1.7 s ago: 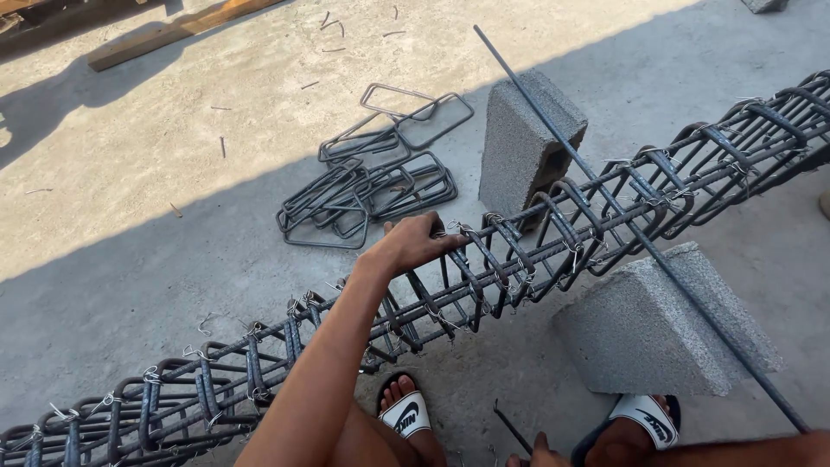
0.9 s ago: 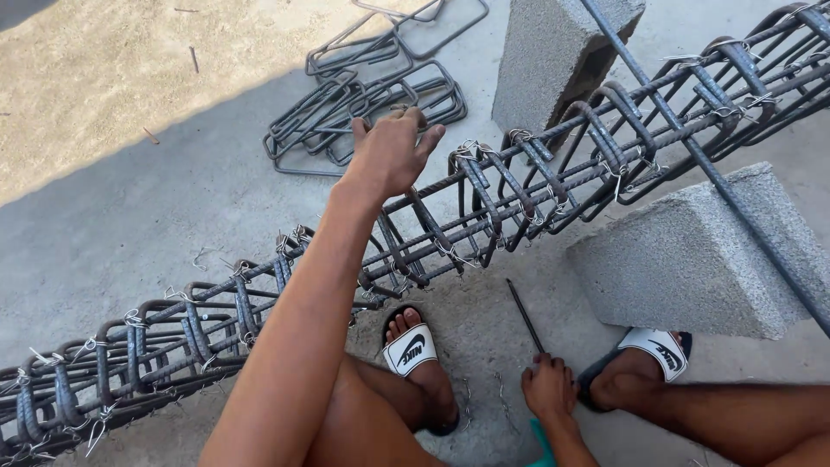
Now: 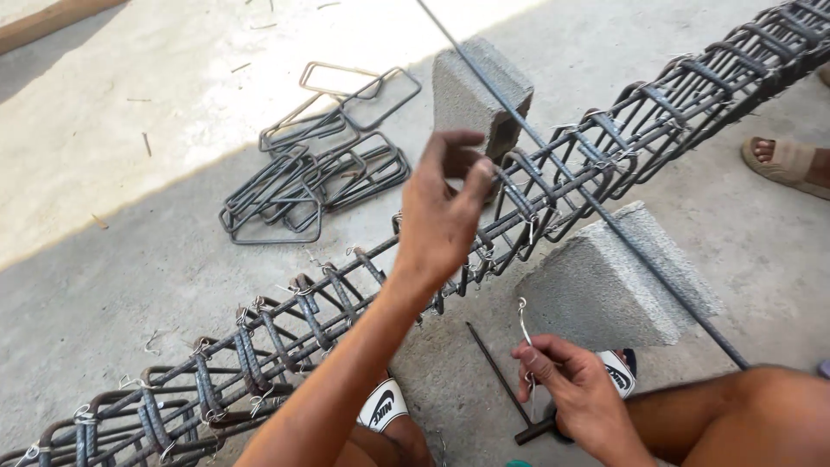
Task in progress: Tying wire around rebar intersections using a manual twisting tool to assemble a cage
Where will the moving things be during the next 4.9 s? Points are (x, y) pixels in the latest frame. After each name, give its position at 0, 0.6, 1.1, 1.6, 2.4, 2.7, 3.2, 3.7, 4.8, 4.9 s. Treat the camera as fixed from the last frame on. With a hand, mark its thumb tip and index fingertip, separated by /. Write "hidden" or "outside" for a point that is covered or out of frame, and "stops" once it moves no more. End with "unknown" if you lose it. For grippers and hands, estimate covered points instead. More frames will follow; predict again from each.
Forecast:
short piece of silver tie wire: (527, 336) (522, 295) hidden hidden (548, 248) (546, 244) (547, 275) (544, 275) (578, 209) (576, 209)
left hand: (485, 165)/(482, 141) (478, 189)/(499, 209) (521, 180)/(542, 203) (537, 190)/(573, 240) (441, 194)/(475, 186) (447, 163)/(488, 163) (489, 139)/(544, 158) (497, 139)/(536, 157) (541, 162)/(605, 165) (536, 168)/(594, 169)
right hand: (526, 355)/(512, 361) (535, 307)/(534, 342) (539, 297)/(534, 335) (532, 336)/(536, 339) (547, 257)/(561, 271) (546, 270)/(544, 277) (545, 305)/(539, 321) (545, 309)/(532, 322) (583, 258)/(580, 302) (587, 255)/(564, 282)

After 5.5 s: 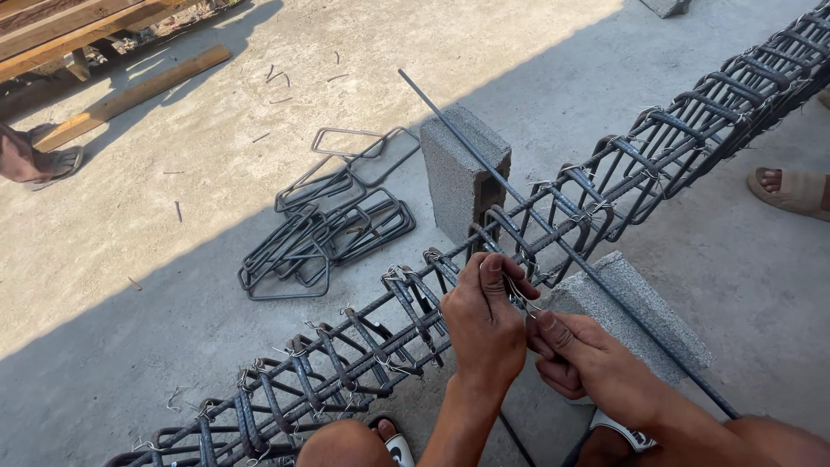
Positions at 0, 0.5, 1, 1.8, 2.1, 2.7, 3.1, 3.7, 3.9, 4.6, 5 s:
short piece of silver tie wire: (519, 296) (533, 276) (568, 243) hidden hidden hidden hidden hidden hidden (487, 234) (478, 235)
left hand: (496, 255)/(520, 274) (496, 247)/(525, 264) (467, 226)/(504, 241) (448, 240)/(443, 253) (459, 242)/(452, 257) (455, 245)/(446, 259) (458, 241)/(449, 253) (458, 227)/(449, 236) (471, 221)/(456, 224) (481, 254)/(467, 236) (486, 232)/(471, 228)
right hand: (545, 314)/(552, 357) (560, 304)/(538, 313) (612, 252)/(599, 266) (508, 243)/(507, 250) (500, 241)/(497, 249) (503, 247)/(501, 245) (502, 240)/(500, 237) (497, 239)/(497, 240) (499, 226)/(498, 227) (490, 232)/(504, 228) (491, 229)/(501, 227)

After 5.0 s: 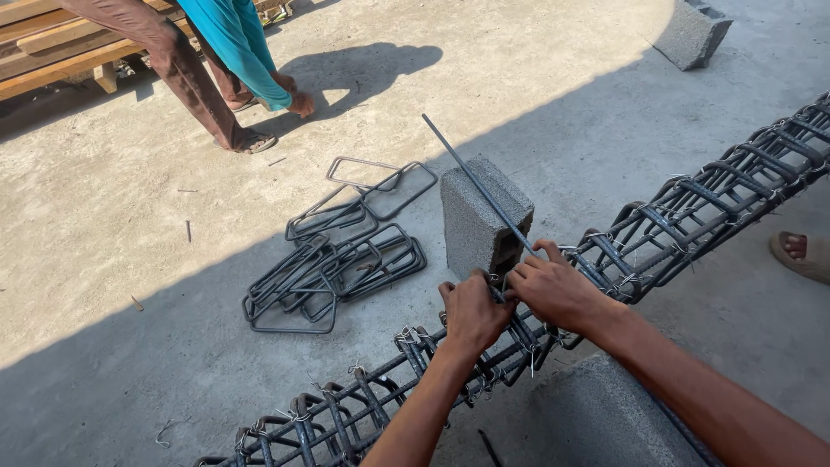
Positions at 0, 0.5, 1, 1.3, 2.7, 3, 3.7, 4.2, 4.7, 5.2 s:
metal wire-twisting hook tool: (490, 449) (490, 449) (490, 449) (490, 449) outside outside (626, 432) (585, 326) (575, 318) (564, 354)
short piece of silver tie wire: (499, 293) (499, 290) (498, 287) hidden hidden (477, 276) (481, 269) (490, 277) (491, 273) (499, 282)
left hand: (509, 293)/(492, 286) (507, 292)/(502, 286) (510, 292)/(501, 285) (503, 291)/(502, 292) (489, 270)/(485, 273) (482, 277)/(484, 270) (489, 272)/(492, 266) (484, 272)/(489, 265) (485, 271)/(490, 261) (487, 268)/(496, 275)
right hand: (513, 288)/(524, 286) (500, 272)/(507, 279) (502, 285)/(508, 279) (497, 283)/(506, 281) outside unknown

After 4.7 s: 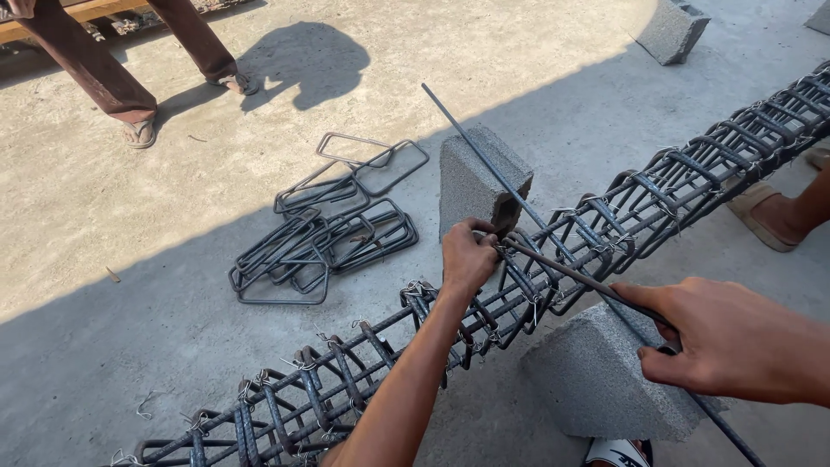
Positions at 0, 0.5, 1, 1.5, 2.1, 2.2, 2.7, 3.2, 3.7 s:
metal wire-twisting hook tool: (580, 278) (568, 312) (528, 342) (556, 321) (597, 283) (592, 280) (574, 285) (557, 289) (554, 241)
left hand: (489, 240)/(493, 231) (489, 239)/(497, 247) (511, 244)/(504, 257) (504, 247)/(512, 249) (547, 258)/(506, 242) (531, 253)/(510, 251) (536, 258)/(518, 255) (534, 275)/(519, 277) (525, 276)/(507, 257)
right hand: (642, 357)/(620, 295) (602, 412)/(589, 342) (503, 445)/(552, 381) (564, 346)/(567, 379) (594, 216)/(600, 273) (577, 218)/(593, 269) (548, 257)/(571, 238) (610, 319)/(537, 320) (557, 214)/(511, 198)

